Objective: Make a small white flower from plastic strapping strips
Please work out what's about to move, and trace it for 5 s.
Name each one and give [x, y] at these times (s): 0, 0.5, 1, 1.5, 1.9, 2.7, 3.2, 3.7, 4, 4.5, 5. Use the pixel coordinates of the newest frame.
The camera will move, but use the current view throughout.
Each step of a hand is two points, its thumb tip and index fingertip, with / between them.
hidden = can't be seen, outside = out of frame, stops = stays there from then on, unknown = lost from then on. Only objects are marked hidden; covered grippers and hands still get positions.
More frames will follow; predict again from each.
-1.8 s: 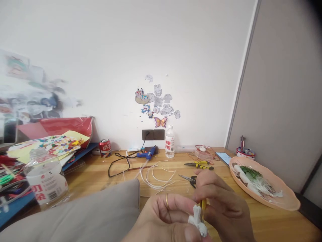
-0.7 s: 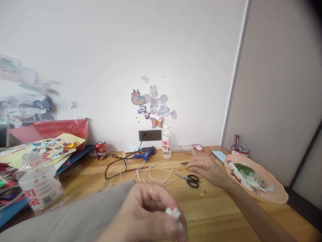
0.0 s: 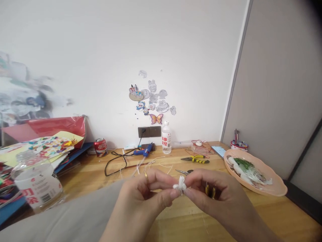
small white strip flower: [180, 186] [184, 189] [182, 189] [182, 189] [178, 185] [180, 183] [181, 176] [177, 174] [178, 178] [180, 180] hidden
yellow tweezers: [210, 191] [210, 183] [211, 187] [207, 184] [201, 177] [217, 183] [214, 181] [204, 181] [220, 188] [216, 173] [215, 193]
left hand: [182, 191]/[180, 188] [183, 195]/[182, 191] [181, 186]/[180, 192] [181, 183]/[179, 181] [182, 187]/[179, 183] [179, 188]/[174, 188] [182, 185]/[176, 169] [177, 177]/[175, 178] [179, 179]/[177, 177] [182, 182]/[180, 185] [184, 182]/[181, 182]
right hand: [182, 188]/[182, 192] [185, 188]/[189, 198] [182, 194]/[191, 203] [181, 191]/[189, 203] [184, 182]/[186, 191] [184, 186]/[187, 195] [183, 182]/[187, 197] [180, 181]/[184, 200] [184, 179]/[184, 183] [184, 178]/[188, 189] [182, 179]/[182, 186]

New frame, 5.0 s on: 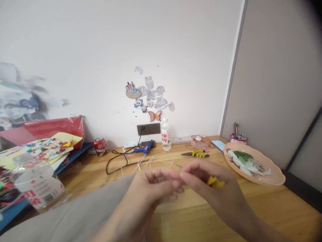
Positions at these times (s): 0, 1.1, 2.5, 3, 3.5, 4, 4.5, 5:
small white strip flower: hidden hidden [171, 134] [171, 134] [173, 140] [170, 135] [168, 134] [170, 136]
yellow tweezers: [215, 182] hidden [187, 132] [188, 133] [189, 140] [184, 129] [180, 134] [183, 136]
left hand: [183, 173]/[181, 173] [158, 155]/[159, 155] [171, 135]/[168, 132] [173, 137]/[170, 134] [173, 141]/[171, 140] [171, 137]/[169, 136] [171, 132]/[170, 135] [173, 134]/[171, 137]

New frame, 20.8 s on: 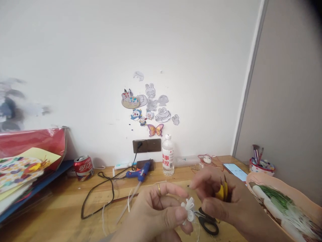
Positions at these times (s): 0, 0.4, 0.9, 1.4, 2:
small white strip flower: [188, 210] [189, 206] [180, 199] [179, 197] [187, 209]
yellow tweezers: [222, 191] [219, 194] [214, 194] [209, 194] [216, 196]
left hand: [192, 210]/[190, 199] [195, 213]/[188, 201] [187, 198]/[183, 200] [188, 199]/[180, 200] [180, 186]/[196, 205]
right hand: [198, 204]/[191, 193] [187, 207]/[192, 208] [201, 180]/[196, 196] [192, 201]/[188, 198] [191, 198]/[194, 207]

